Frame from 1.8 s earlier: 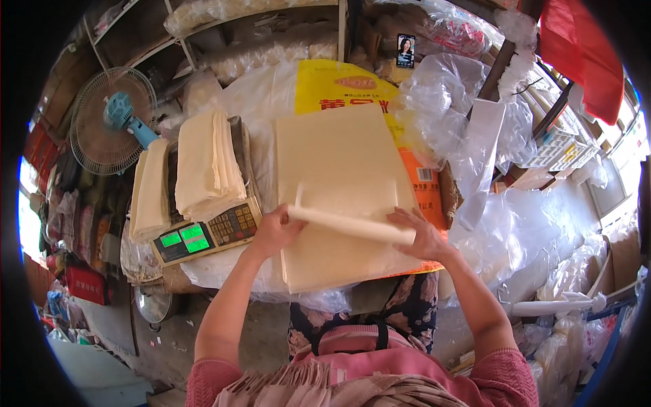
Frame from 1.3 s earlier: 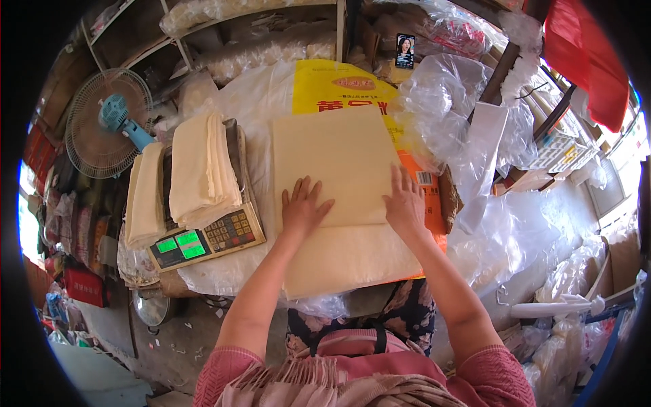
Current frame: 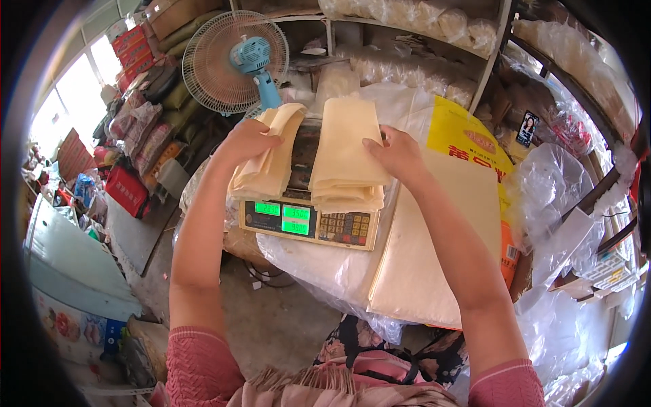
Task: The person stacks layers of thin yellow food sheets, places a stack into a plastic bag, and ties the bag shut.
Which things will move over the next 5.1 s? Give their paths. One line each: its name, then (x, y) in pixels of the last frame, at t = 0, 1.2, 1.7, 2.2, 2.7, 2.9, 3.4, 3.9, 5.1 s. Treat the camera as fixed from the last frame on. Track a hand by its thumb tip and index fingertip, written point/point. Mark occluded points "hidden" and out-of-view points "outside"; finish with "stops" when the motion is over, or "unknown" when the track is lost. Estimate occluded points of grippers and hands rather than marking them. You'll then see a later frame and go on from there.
smaller stack of folded yellow food sheets: (262, 161) (262, 161) (262, 161) (262, 161) (262, 161) (262, 161) (274, 150) (271, 141) (266, 145)
folded yellow food sheet: (279, 132) (229, 83) (371, 161) (359, 143) (352, 146) stops
left hand: (280, 141)/(266, 134) (218, 83)/(222, 67) (333, 140)/(359, 134) (349, 146)/(340, 124) (346, 155)/(328, 128) (341, 154)/(325, 130) (264, 155)/(243, 160) (262, 136)/(258, 141) (325, 140)/(315, 141)
right hand: (370, 145)/(378, 132) (415, 172)/(416, 150) (411, 138)/(389, 125) (374, 135)/(369, 128) (379, 137)/(378, 120) (374, 139)/(374, 123) (432, 178)/(436, 162) (485, 234)/(487, 216) (377, 154)/(393, 160)

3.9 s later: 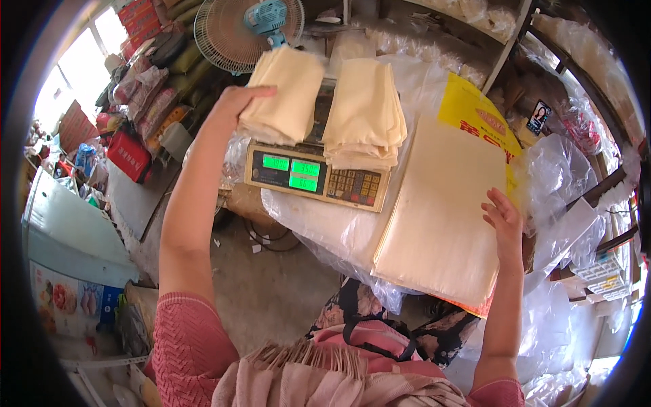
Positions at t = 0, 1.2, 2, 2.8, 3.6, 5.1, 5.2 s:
thick stack of folded yellow food sheets: (364, 122) (364, 122) (364, 122) (364, 122) (364, 122) (426, 118) (457, 143)
smaller stack of folded yellow food sheets: (283, 96) (278, 98) (279, 113) (285, 103) stops
folded yellow food sheet: (364, 104) (364, 105) (416, 65) (432, 89) (425, 98) hidden hidden
left hand: (274, 90)/(269, 96) (339, 96)/(327, 97) (281, 107)/(255, 98) (277, 98)/(271, 101) (276, 95)/(268, 100) (412, 115)/(409, 116) (438, 141)/(432, 132)
right hand: (492, 206)/(494, 190) (391, 113)/(406, 121) (426, 71)/(427, 55) (446, 113)/(449, 94) (436, 112)/(438, 90) (439, 146)/(440, 117) (464, 172)/(469, 140)

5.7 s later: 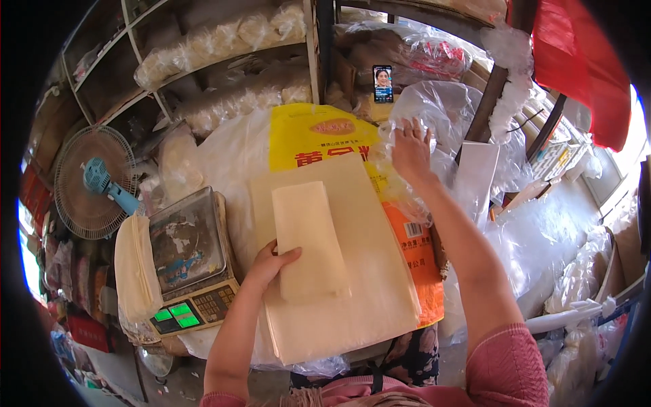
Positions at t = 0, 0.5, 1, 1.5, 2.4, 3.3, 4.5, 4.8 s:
thick stack of folded yellow food sheets: (308, 240) (299, 255) (299, 255) (299, 255) (336, 289) (321, 239) (317, 281) (317, 281)
clear plastic bag: (409, 163) (389, 143) (328, 351) (309, 332) (369, 343) (322, 259) (330, 291) (323, 304)
left hand: (295, 251)/(283, 241) (308, 218)/(270, 166) (303, 252)/(314, 234) (256, 287)/(261, 282) (313, 325)/(319, 319) (300, 261)/(302, 243) (323, 332)/(323, 324) (341, 341)/(350, 330)
right hand: (394, 146)/(395, 128) (430, 140)/(430, 132) (418, 324)/(410, 311) (368, 260)/(362, 261) (368, 309)/(358, 302) (365, 251)/(363, 250) (380, 356)/(383, 350) (365, 354)/(358, 351)

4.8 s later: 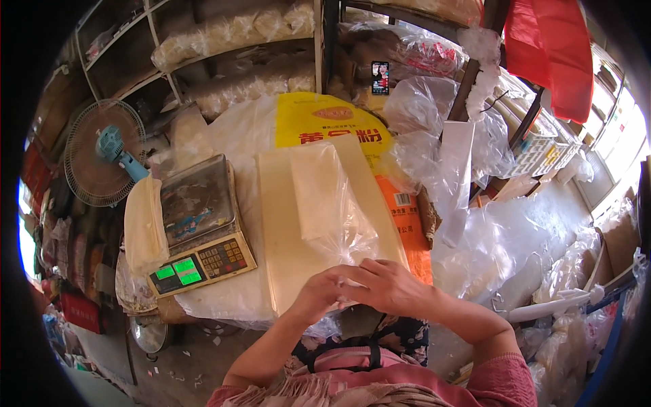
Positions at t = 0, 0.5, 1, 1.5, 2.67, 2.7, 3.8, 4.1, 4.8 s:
clear plastic bag: (334, 216) (334, 208) (336, 223) (332, 214) (332, 201) stops
clear plastic bag: hidden hidden hidden hidden (448, 195) (446, 189) (407, 247) (375, 259) (370, 272)
left hand: (340, 285)/(349, 275) (332, 277)/(340, 271) (317, 279)/(322, 276) (341, 273)/(339, 266) (341, 269)/(353, 250) (339, 266)/(353, 247) (374, 260)/(377, 257) (341, 248)/(345, 250) (354, 287)/(350, 288)
right hand: (363, 292)/(357, 287) (344, 257)/(346, 254) (366, 287)/(372, 287) (342, 271)/(339, 257) (436, 203)/(435, 201) (445, 194)/(445, 192) (385, 278)/(389, 275) (421, 254)/(421, 249) (364, 292)/(371, 290)

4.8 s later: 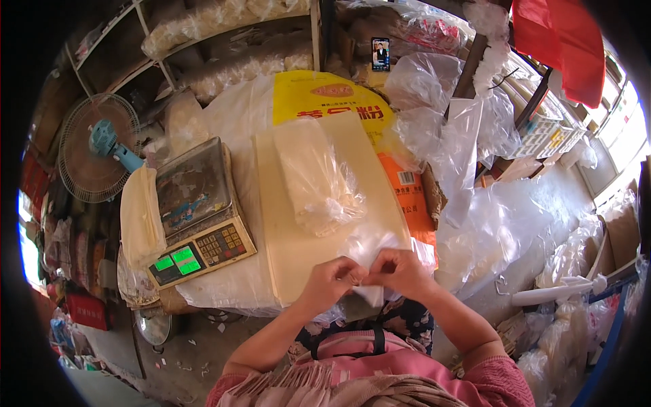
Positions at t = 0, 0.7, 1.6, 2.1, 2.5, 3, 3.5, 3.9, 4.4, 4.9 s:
thick stack of folded yellow food sheets: (315, 175) (315, 175) (315, 175) (344, 181) (321, 151) (348, 186) (350, 184) (338, 122) (323, 159) (320, 181)
clear plastic bag: (374, 254) (362, 260) (345, 222) (372, 193) (329, 146) (343, 194) (346, 191) (332, 127) (322, 163) (327, 175)
left hand: (357, 271)/(354, 272) (311, 255)/(310, 241) (295, 215)/(298, 216) (307, 237)/(318, 231) (254, 169)/(266, 164) (301, 208)/(298, 196) (302, 213)/(300, 207) (297, 95)/(299, 76) (282, 225)/(283, 213) (334, 262)/(340, 250)
right hand: (368, 276)/(375, 274) (417, 238)/(413, 222) (360, 194)/(365, 192) (391, 167)/(378, 166) (363, 167)/(352, 159) (349, 203)/(351, 201) (347, 203)/(350, 199) (361, 171)/(359, 155) (368, 252)/(369, 245) (343, 245)/(342, 237)

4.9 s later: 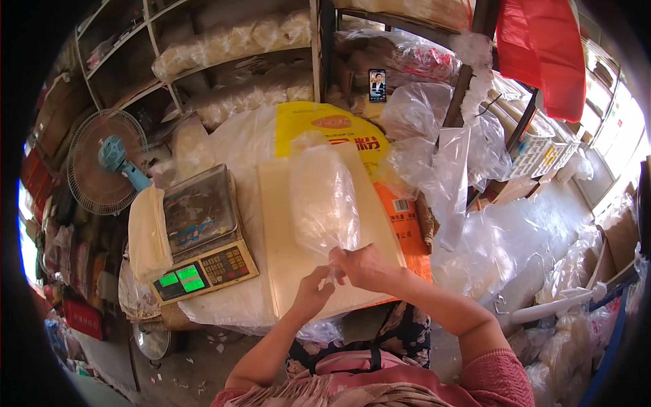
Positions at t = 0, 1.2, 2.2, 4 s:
thick stack of folded yellow food sheets: (324, 201) (324, 201) (324, 201) outside
clear plastic bag: (325, 203) (322, 220) (324, 219) outside
left hand: (332, 285)/(338, 273) (335, 294)/(333, 281) (320, 270)/(315, 263) (319, 253)/(319, 236)
right hand: (340, 269)/(339, 260) (342, 287)/(337, 272) (355, 270)/(355, 263) outside

